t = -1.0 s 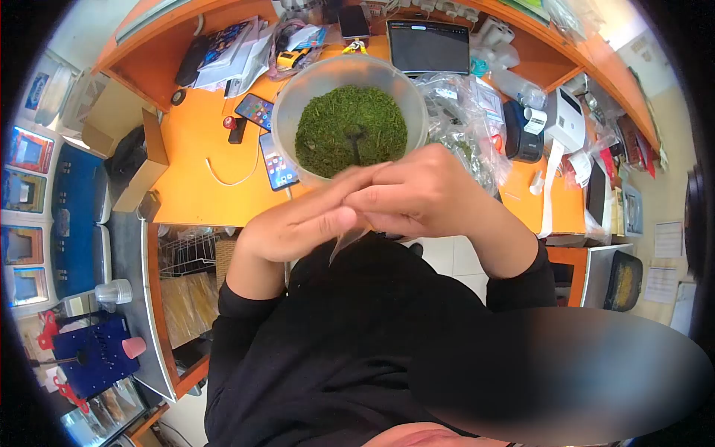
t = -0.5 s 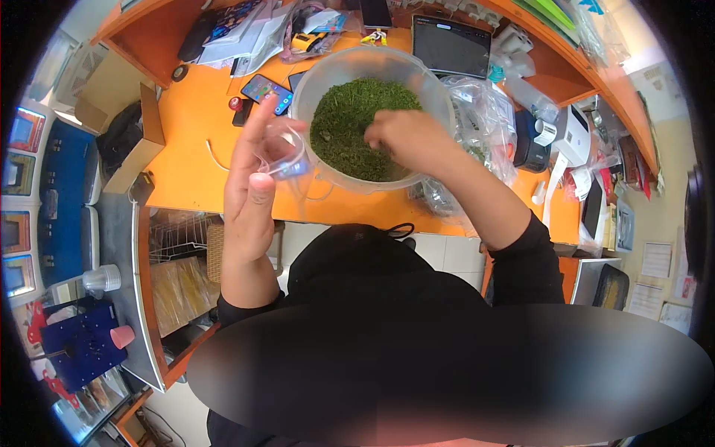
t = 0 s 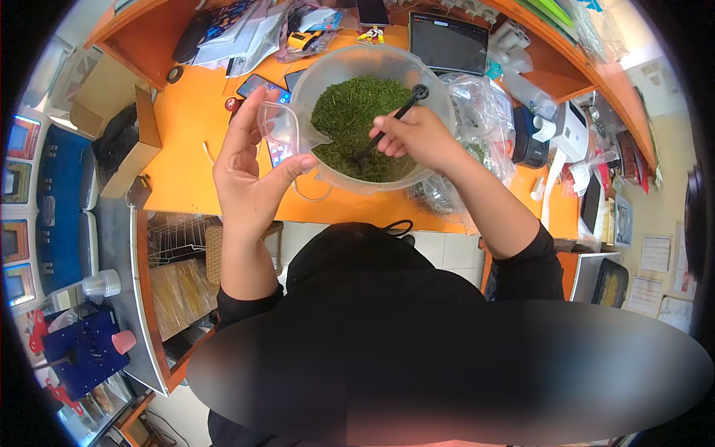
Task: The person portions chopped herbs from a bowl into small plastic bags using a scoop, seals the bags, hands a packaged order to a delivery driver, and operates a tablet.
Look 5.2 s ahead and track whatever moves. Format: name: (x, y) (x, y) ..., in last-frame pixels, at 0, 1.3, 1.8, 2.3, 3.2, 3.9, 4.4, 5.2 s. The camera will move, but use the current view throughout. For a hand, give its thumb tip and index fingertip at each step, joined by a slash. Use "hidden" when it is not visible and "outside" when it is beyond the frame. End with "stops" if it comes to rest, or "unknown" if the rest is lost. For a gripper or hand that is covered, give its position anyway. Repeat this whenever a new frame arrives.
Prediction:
black long-handled scoop: (388, 126) (395, 112) (451, 111) (418, 138) (377, 139) stops
small clear zip bag: (286, 132) (307, 116) (362, 119) (369, 122) (462, 193) hidden hidden hidden
large clear plastic bag of herb packets: (475, 136) (475, 136) (475, 136) (475, 136) (475, 136) (480, 157) stops
left hand: (317, 159)/(266, 91) (330, 133)/(288, 85) (380, 130)/(350, 89) (385, 130)/(363, 92) (447, 173)/(447, 170) (490, 220)/(497, 194) (462, 211)/(467, 205) (518, 219)/(508, 215)
right hand: (374, 119)/(374, 137) (393, 99)/(385, 118) (473, 110)/(450, 108) (424, 153)/(414, 135) (477, 181)/(475, 175) (505, 154)/(519, 136) (514, 138)/(511, 142) (547, 192)/(545, 188)

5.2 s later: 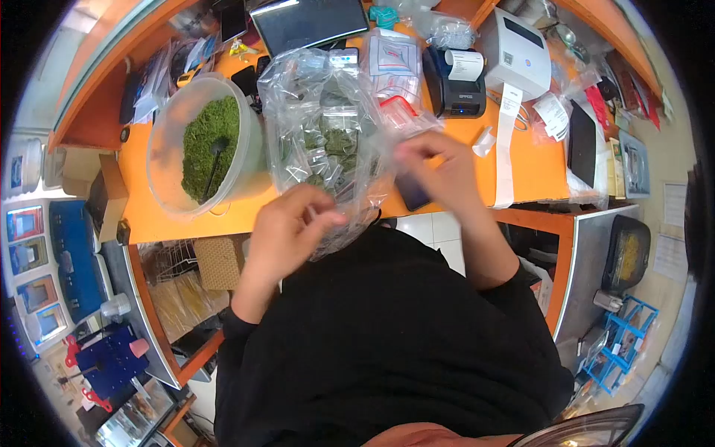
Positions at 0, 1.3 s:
small clear zip bag: (383, 153) (153, 288)
left hand: (332, 213)/(318, 211) (136, 297)/(159, 251)
right hand: (399, 158)/(399, 152) (163, 272)/(152, 271)

